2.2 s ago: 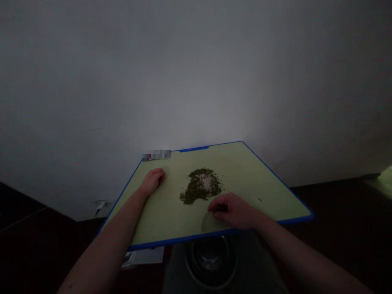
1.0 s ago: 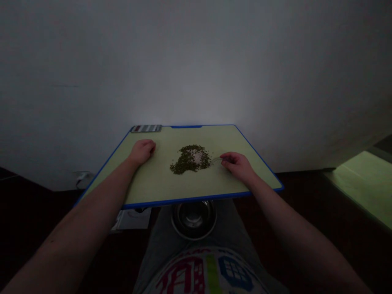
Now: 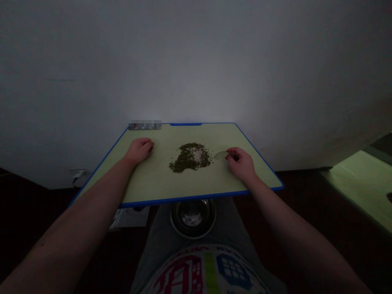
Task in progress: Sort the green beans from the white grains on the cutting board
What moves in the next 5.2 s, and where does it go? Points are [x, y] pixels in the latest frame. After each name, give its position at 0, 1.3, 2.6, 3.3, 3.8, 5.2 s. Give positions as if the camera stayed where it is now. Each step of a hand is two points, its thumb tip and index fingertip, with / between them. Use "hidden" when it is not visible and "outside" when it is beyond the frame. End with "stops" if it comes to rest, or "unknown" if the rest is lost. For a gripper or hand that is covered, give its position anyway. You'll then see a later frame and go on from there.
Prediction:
clear plastic protractor: [224, 157] [221, 159] [216, 168] [213, 182] [219, 171] [208, 176]
right hand: [230, 157]/[227, 152] [226, 159]/[222, 154] [219, 167]/[216, 163] [217, 180]/[212, 175] [222, 169]/[218, 164] [212, 174]/[206, 170]

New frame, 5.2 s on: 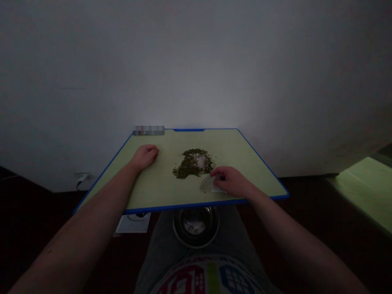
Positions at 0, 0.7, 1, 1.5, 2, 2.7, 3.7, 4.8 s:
clear plastic protractor: [212, 185] [214, 192] [226, 171] [224, 164] [223, 164] [221, 173] [222, 183] [219, 190]
right hand: [216, 182]/[211, 178] [218, 189]/[213, 184] [231, 170]/[228, 166] [227, 165]/[225, 160] [226, 165]/[224, 161] [226, 171]/[222, 167] [225, 180]/[222, 176] [223, 188]/[218, 183]

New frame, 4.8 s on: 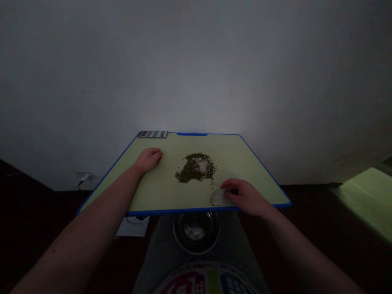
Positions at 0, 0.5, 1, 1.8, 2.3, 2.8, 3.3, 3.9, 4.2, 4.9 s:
clear plastic protractor: [222, 197] [228, 199] [226, 200] [221, 200] [227, 179] [219, 189] [217, 196] [220, 199] [220, 194] [217, 199]
right hand: [226, 194]/[221, 189] [234, 195]/[229, 191] [231, 197]/[227, 192] [226, 197]/[220, 192] [230, 179]/[227, 174] [223, 188]/[218, 183] [223, 193]/[218, 188] [225, 198]/[220, 192] [225, 193]/[220, 188] [224, 197]/[218, 191]

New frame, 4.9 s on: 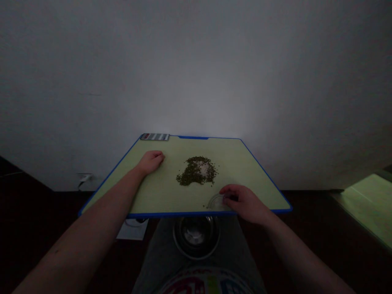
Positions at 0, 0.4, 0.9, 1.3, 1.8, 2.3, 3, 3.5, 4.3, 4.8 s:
clear plastic protractor: [219, 203] [218, 200] [215, 199] [213, 197] [212, 201] [224, 182] [213, 196] [211, 205] [223, 183] [217, 190]
right hand: [225, 201]/[220, 195] [223, 199]/[218, 193] [222, 198]/[216, 192] [218, 196]/[213, 191] [218, 200]/[212, 194] [226, 181]/[223, 176] [218, 195]/[213, 190] [217, 204]/[211, 197] [226, 182]/[223, 177] [223, 188]/[218, 184]

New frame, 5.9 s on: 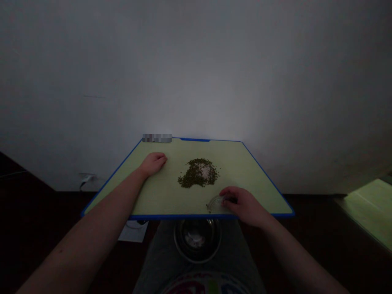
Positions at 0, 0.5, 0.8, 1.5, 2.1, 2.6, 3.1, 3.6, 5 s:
clear plastic protractor: [220, 205] [221, 199] [219, 201] [219, 201] [215, 205] [222, 192] [216, 182] [212, 186] [204, 203]
right hand: [225, 202]/[220, 197] [226, 199]/[222, 194] [224, 199]/[219, 194] [225, 200]/[220, 194] [221, 203]/[216, 198] [226, 192]/[223, 187] [220, 183]/[217, 178] [216, 186]/[212, 181] [210, 201]/[204, 195]

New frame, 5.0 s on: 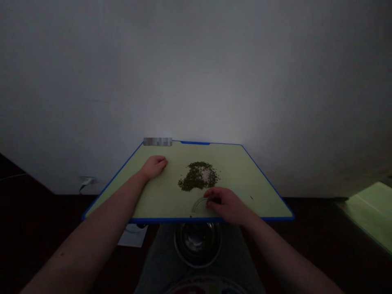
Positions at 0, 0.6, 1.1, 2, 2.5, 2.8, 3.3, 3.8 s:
clear plastic protractor: [204, 206] [200, 210] [228, 195] [226, 180] [224, 184] [222, 186] [227, 190] [222, 196]
right hand: [210, 205]/[205, 199] [207, 207]/[199, 203] [233, 195]/[229, 190] [228, 181]/[227, 176] [226, 185]/[224, 180] [227, 186]/[224, 181] [230, 190]/[227, 185] [226, 195]/[223, 190]

